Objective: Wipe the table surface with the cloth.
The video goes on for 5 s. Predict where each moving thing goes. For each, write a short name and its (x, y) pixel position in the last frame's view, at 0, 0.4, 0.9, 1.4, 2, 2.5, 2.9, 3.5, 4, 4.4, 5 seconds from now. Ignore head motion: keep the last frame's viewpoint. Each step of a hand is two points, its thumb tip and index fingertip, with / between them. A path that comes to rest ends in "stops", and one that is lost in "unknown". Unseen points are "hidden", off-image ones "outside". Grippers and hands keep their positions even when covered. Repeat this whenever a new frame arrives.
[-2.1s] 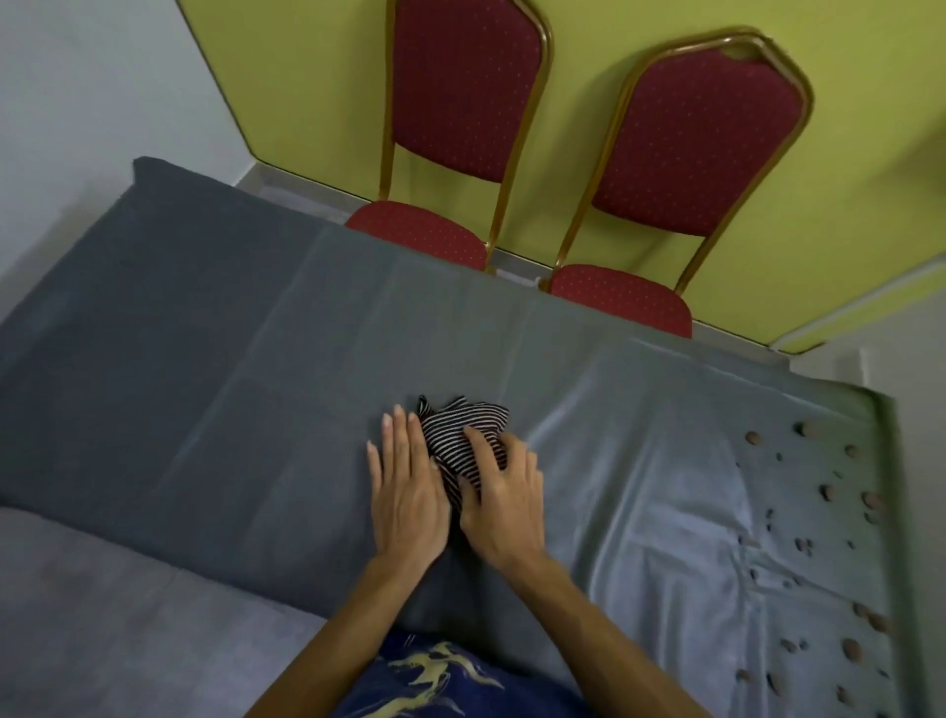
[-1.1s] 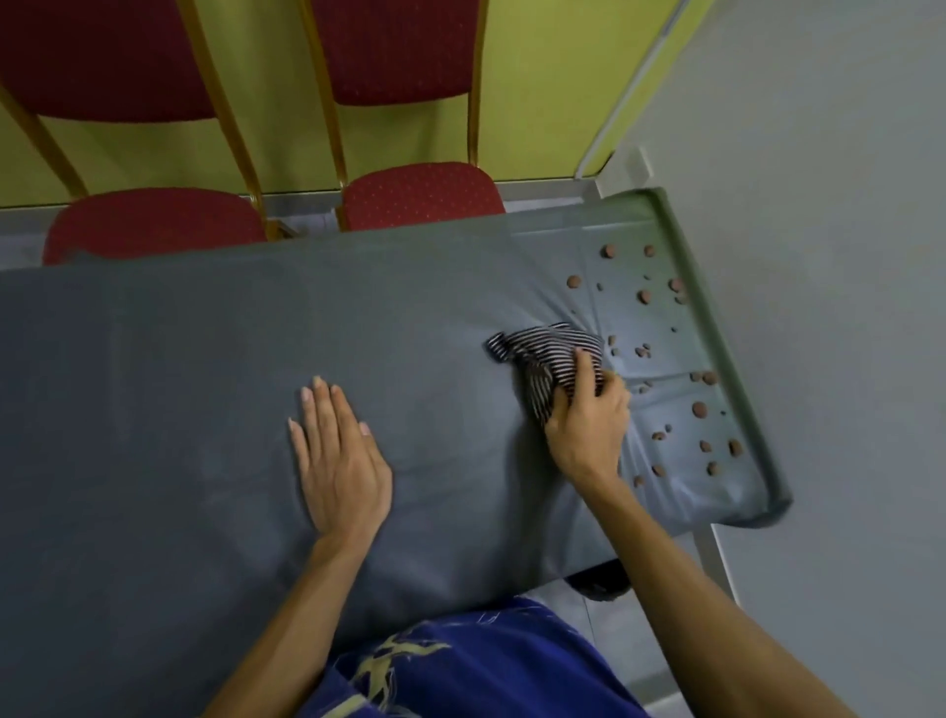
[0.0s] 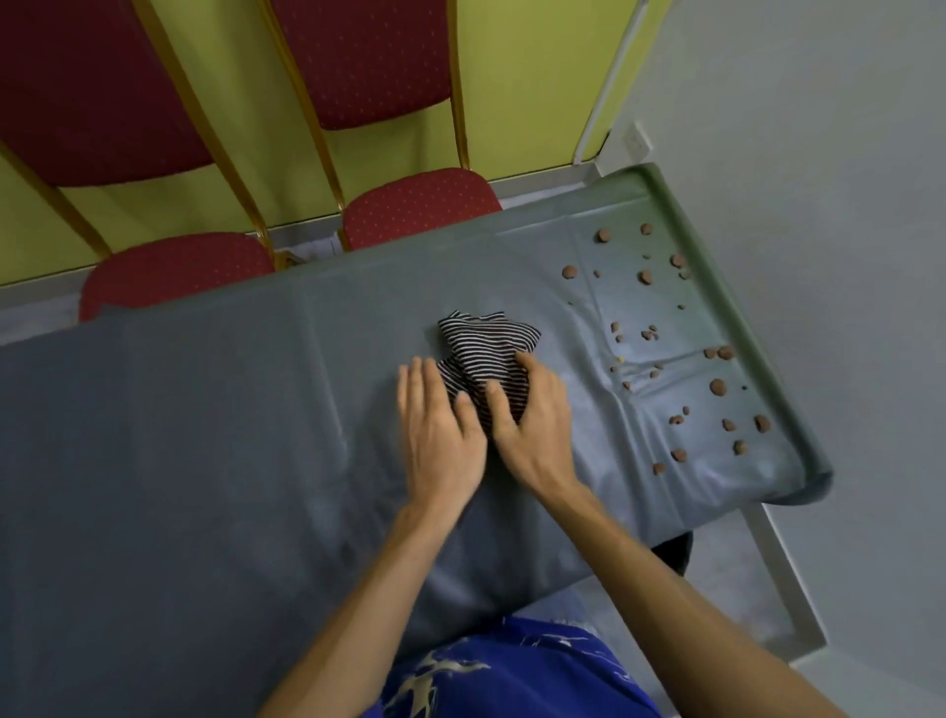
black-and-white striped cloth: (486, 355) (494, 349) (513, 324) (556, 231) (602, 207) (628, 256) (649, 196) (647, 198) (684, 210) (660, 219) (723, 278)
brown debris bits: (665, 348) (665, 348) (665, 348) (665, 348) (665, 348) (680, 359) (686, 361) (680, 365) (689, 376) (689, 376) (714, 403)
left hand: (457, 393)/(424, 364) (555, 393)/(502, 344) (523, 347)/(496, 294) (562, 275)/(564, 219) (591, 235)/(596, 181) (609, 293)/(638, 242) (640, 217)/(635, 174) (645, 231)/(649, 190) (663, 236)/(683, 185) (646, 254)/(670, 210) (692, 314)/(740, 276)
right hand: (494, 385)/(518, 356) (573, 419)/(581, 388) (570, 423)/(583, 385) (572, 421)/(583, 385) (576, 481)/(594, 432) stops

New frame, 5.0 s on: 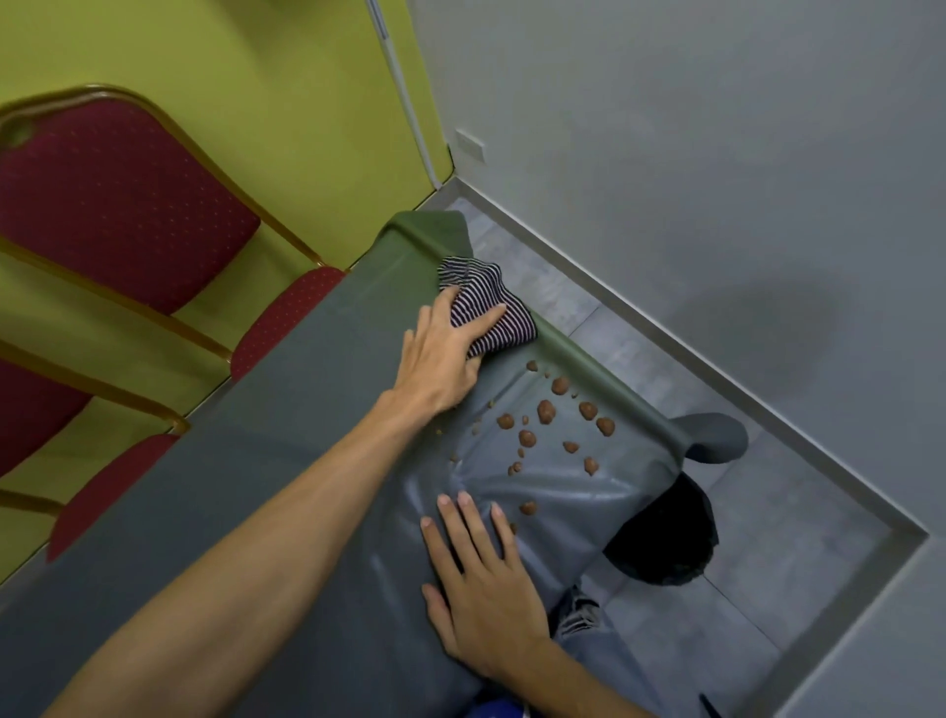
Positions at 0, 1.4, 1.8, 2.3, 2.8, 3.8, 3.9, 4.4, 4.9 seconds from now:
black-and-white striped cloth: (483, 306) (390, 388) (447, 442) (448, 446) (529, 380) (565, 390) (558, 407) (569, 425) (559, 442)
brown debris bits: (550, 426) (532, 446) (551, 448) (542, 451) (548, 449) (562, 456) (557, 465) (559, 476) (552, 493)
left hand: (475, 355)/(497, 297) (403, 430)/(389, 374) (468, 485)/(455, 421) (453, 481)/(454, 418) (508, 424)/(546, 370) (543, 427)/(588, 379) (525, 432)/(583, 394) (534, 449)/(599, 419) (530, 469)/(587, 434)
right hand: (430, 589)/(437, 521) (446, 622)/(463, 562) (473, 655)/(481, 589) (526, 611)/(551, 561) (527, 601)/(547, 552) (524, 601)/(545, 553) (524, 600)/(544, 553) (527, 600)/(546, 551) (533, 615)/(563, 557)

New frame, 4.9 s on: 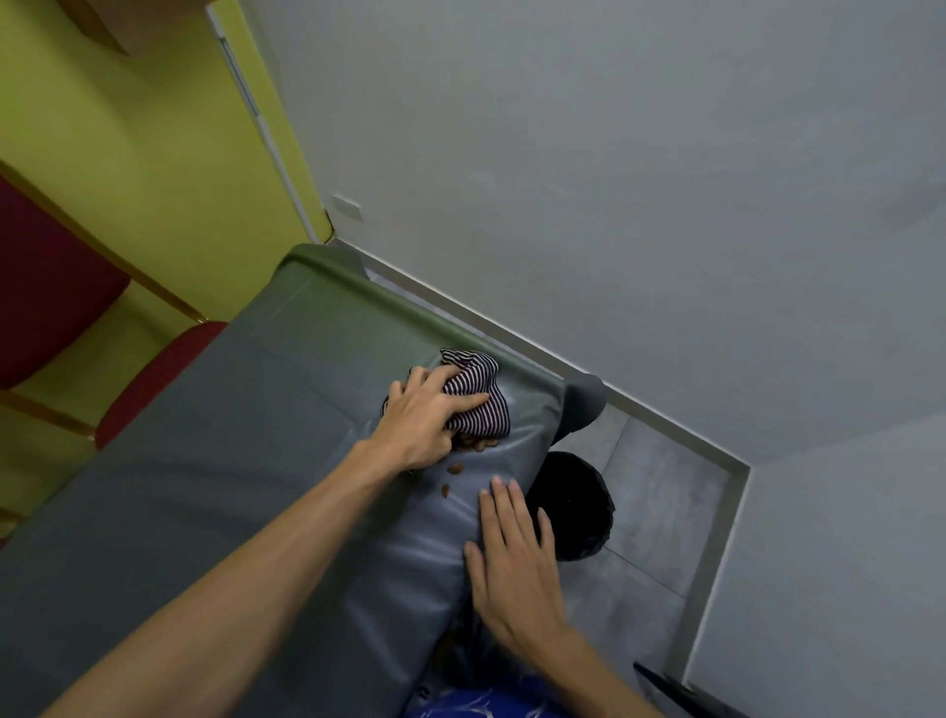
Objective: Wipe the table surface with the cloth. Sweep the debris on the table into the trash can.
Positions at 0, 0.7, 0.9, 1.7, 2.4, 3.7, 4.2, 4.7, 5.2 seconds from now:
black-and-white striped cloth: (469, 395) (394, 386) (397, 374) (363, 437) (342, 439) (348, 463) stops
brown debris bits: (470, 444) (448, 439) (448, 439) (452, 444) (468, 449) stops
left hand: (449, 426)/(488, 386) (395, 428)/(402, 374) (392, 410)/(394, 357) (397, 472)/(369, 418) (357, 469)/(327, 420) (458, 585)/(452, 532) (592, 559)/(593, 528) (543, 514)/(538, 495) (525, 500)/(519, 481)
right hand: (472, 549)/(489, 498) (479, 593)/(494, 517) (479, 605)/(494, 520) (460, 620)/(462, 552) (461, 620)/(462, 554) (507, 580)/(500, 530) (642, 560)/(639, 531) (617, 525)/(632, 509) (594, 515)/(604, 500)

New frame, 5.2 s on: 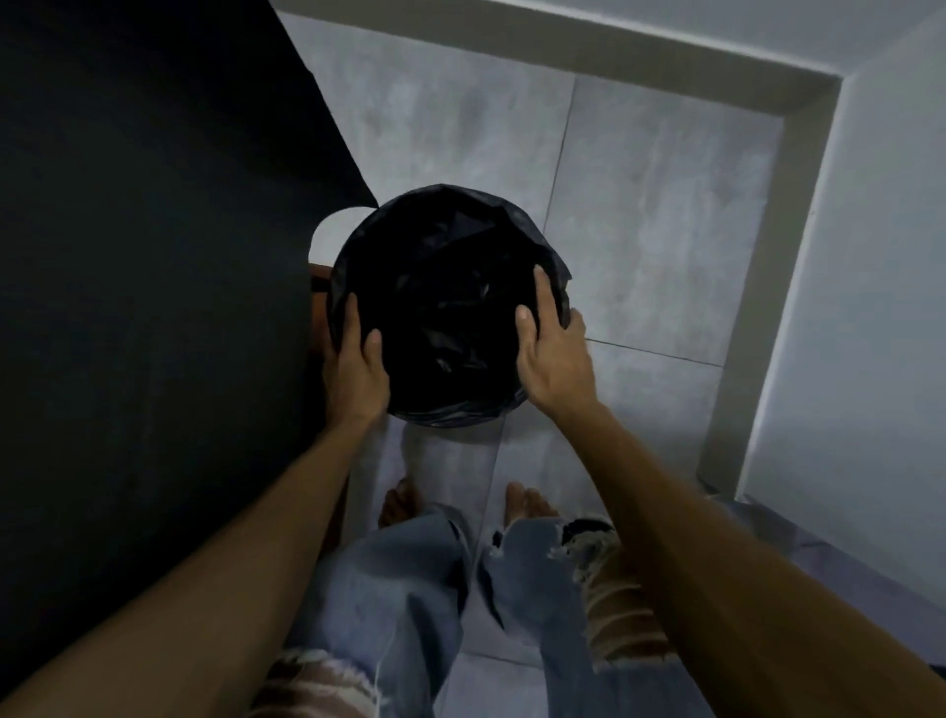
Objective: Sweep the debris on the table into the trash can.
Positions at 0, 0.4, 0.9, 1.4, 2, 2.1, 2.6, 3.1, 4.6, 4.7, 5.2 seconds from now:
trash can with black liner: (448, 305) (477, 325) hidden hidden hidden hidden hidden hidden hidden hidden hidden
left hand: (373, 328)/(349, 292) (358, 368)/(349, 303) unknown
right hand: (524, 304)/(542, 263) (582, 382)/(596, 287) unknown

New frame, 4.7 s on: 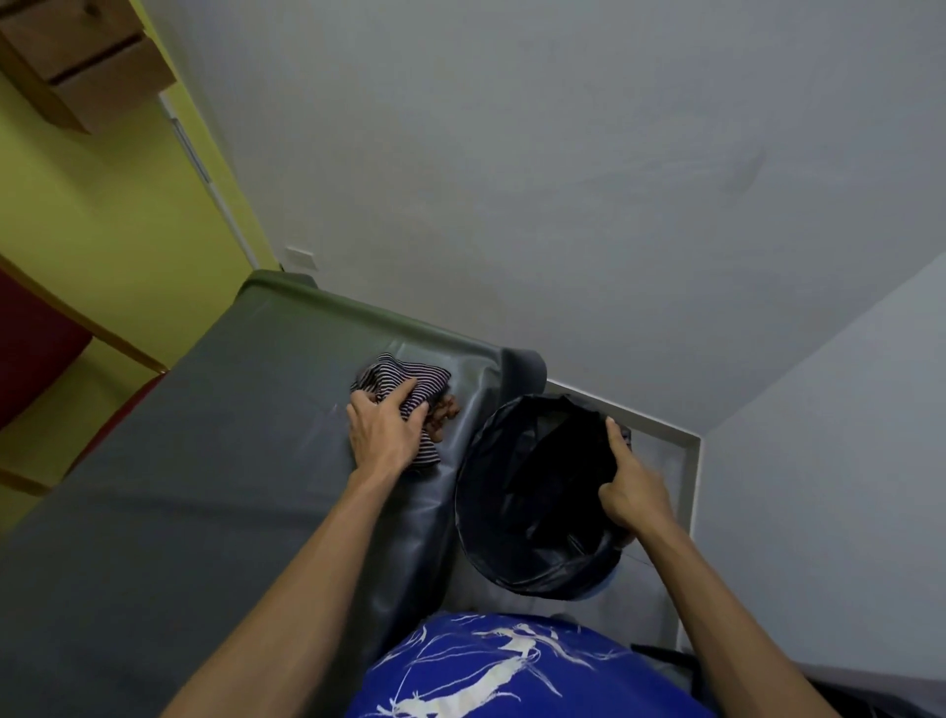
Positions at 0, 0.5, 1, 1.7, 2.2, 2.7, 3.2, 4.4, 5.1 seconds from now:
black-and-white striped cloth: (405, 397) (430, 397) (510, 459) (520, 449) (432, 395) (420, 386) (409, 392) (405, 412) (405, 412)
trash can with black liner: (542, 496) (543, 496) (548, 497) (552, 498) (545, 500) (544, 498) (554, 500) (620, 529) (555, 542)
brown debris bits: (442, 415) (537, 534) stops
left hand: (422, 402)/(408, 378) (437, 401)/(429, 375) (522, 470)/(522, 439) (530, 451)/(532, 425) (449, 411)/(445, 388) (441, 404)/(438, 380) (462, 419)/(457, 392) (533, 500)/(542, 457) (492, 535)/(496, 504)
right hand: (619, 491)/(610, 417) (619, 493)/(613, 420) (621, 491)/(614, 420) (622, 496)/(616, 426) (624, 504)/(618, 431) (628, 501)/(620, 428) (653, 511)/(637, 434) (706, 548)/(694, 478) (610, 552)/(600, 505)

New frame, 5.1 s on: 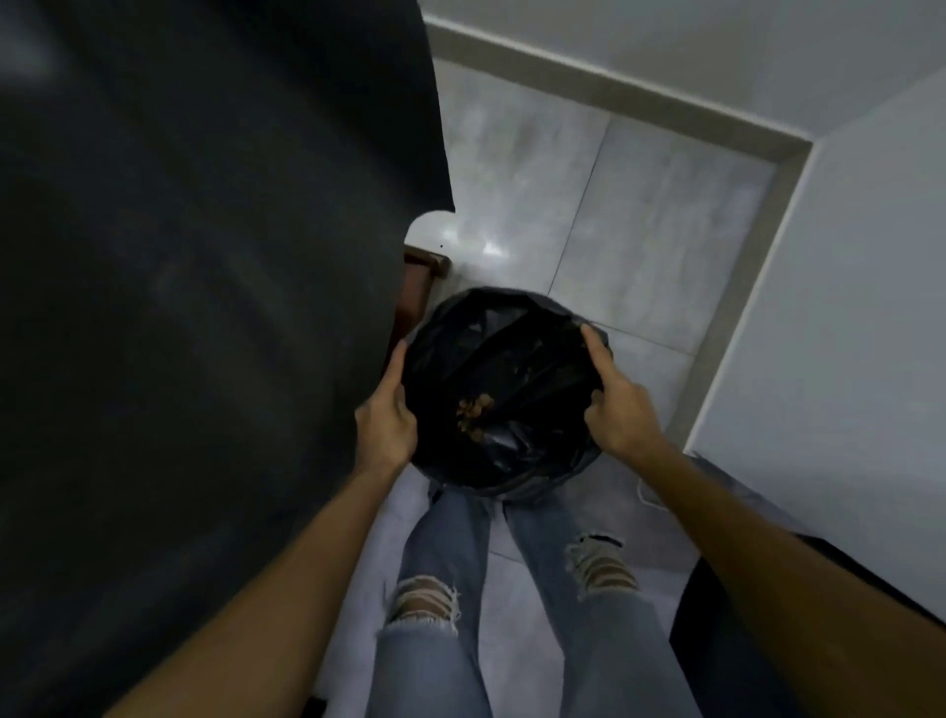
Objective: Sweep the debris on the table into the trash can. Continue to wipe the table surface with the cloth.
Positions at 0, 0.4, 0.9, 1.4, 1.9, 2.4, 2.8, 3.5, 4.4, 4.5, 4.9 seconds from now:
trash can with black liner: (506, 391) (500, 313) (495, 296) (475, 300) stops
left hand: (392, 393)/(397, 340) (416, 321)/(410, 284) (423, 306)/(414, 272) (458, 372)/(435, 311) outside outside outside outside outside outside outside
right hand: (599, 403)/(593, 323) (574, 318)/(568, 261) (555, 297)/(556, 252) (542, 353)/(564, 281) (101, 502)/(215, 209) outside outside unknown

